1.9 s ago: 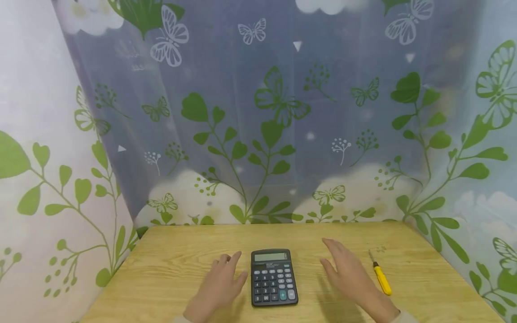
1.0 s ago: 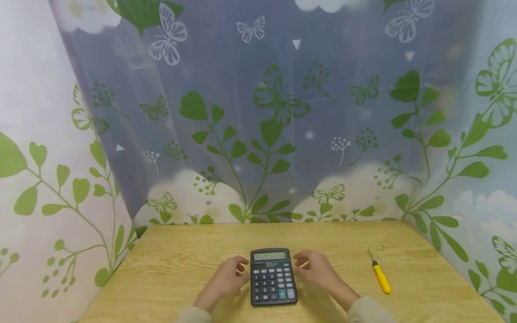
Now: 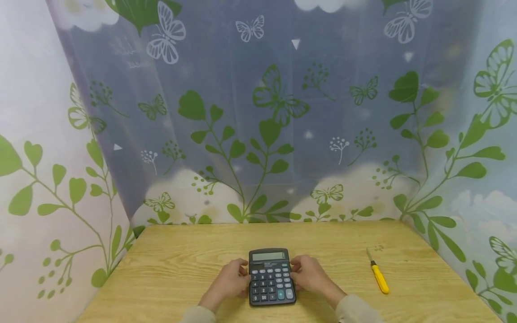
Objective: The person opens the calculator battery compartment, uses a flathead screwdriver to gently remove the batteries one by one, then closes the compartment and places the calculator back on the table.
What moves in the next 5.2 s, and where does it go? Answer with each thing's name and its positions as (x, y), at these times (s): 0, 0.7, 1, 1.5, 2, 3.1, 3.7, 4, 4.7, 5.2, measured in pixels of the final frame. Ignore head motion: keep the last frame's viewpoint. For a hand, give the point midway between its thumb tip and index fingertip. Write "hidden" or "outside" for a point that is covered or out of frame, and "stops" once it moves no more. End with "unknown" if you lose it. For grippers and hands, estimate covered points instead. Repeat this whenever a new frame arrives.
black desktop calculator: (271, 277) (271, 277) (271, 275) (271, 273) (271, 271) (274, 266) (274, 264) (273, 264) (275, 267) (279, 258)
left hand: (251, 264) (253, 265) (253, 262) (253, 259) (253, 257) (261, 255) (261, 253) (261, 253) (270, 253) (277, 257)
right hand: (290, 263) (290, 263) (290, 263) (290, 262) (291, 261) (291, 261) (290, 260) (287, 255) (281, 242) (282, 242)

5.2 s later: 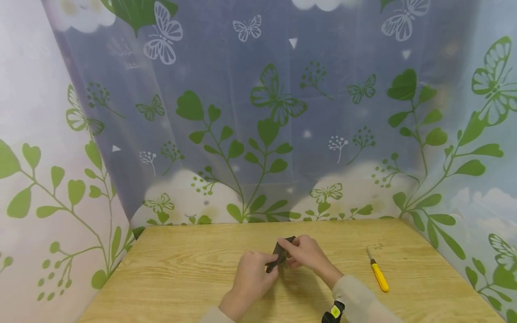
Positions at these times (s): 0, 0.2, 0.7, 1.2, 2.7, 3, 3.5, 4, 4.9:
black desktop calculator: (279, 257) (279, 257) (282, 257) (282, 259) (278, 273) stops
left hand: (277, 256) (279, 258) (285, 262) (286, 265) (266, 261) (263, 261) (263, 260) (263, 255) (261, 252)
right hand: (281, 242) (282, 245) (284, 248) (286, 248) (290, 251) (289, 251) (291, 251) (288, 250) (289, 254)

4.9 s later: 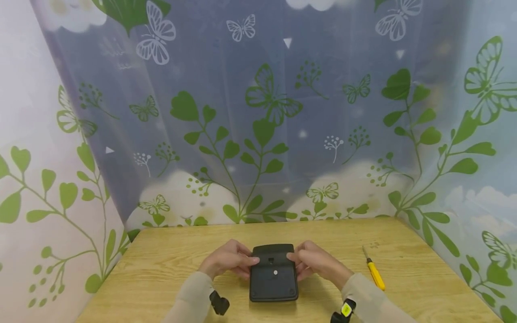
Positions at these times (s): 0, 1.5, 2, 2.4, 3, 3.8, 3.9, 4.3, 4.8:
black desktop calculator: (273, 273) (278, 279) (278, 281) (280, 284) (280, 289) (282, 294) stops
small black battery cover: (272, 255) (276, 262) (276, 264) (278, 266) (279, 271) (280, 275) stops
left hand: (257, 253) (260, 260) (259, 261) (261, 264) (261, 268) (262, 273) stops
right hand: (286, 254) (292, 259) (291, 262) (293, 263) (294, 267) (294, 272) stops

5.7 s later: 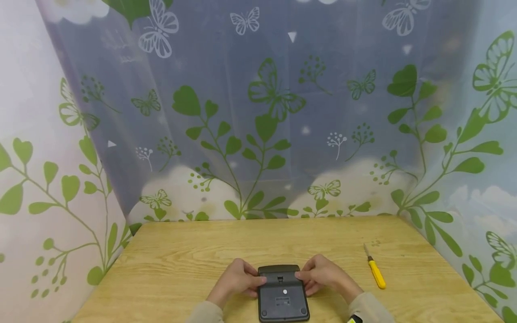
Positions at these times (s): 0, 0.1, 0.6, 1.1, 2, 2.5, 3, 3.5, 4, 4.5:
right hand: (295, 272) (295, 272) (295, 272) (295, 269) (291, 263) (283, 268) (277, 270) stops

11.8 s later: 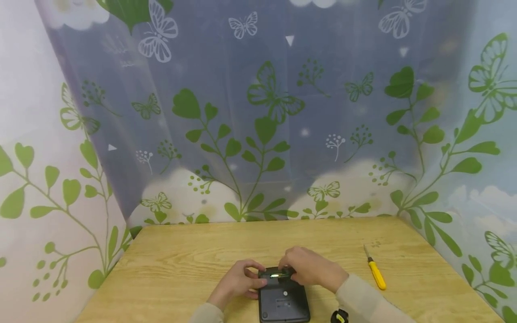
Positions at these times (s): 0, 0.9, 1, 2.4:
small black battery cover: (287, 271) (299, 265) (300, 264) (314, 257)
right hand: (285, 269) (296, 263) (296, 262) (310, 254)

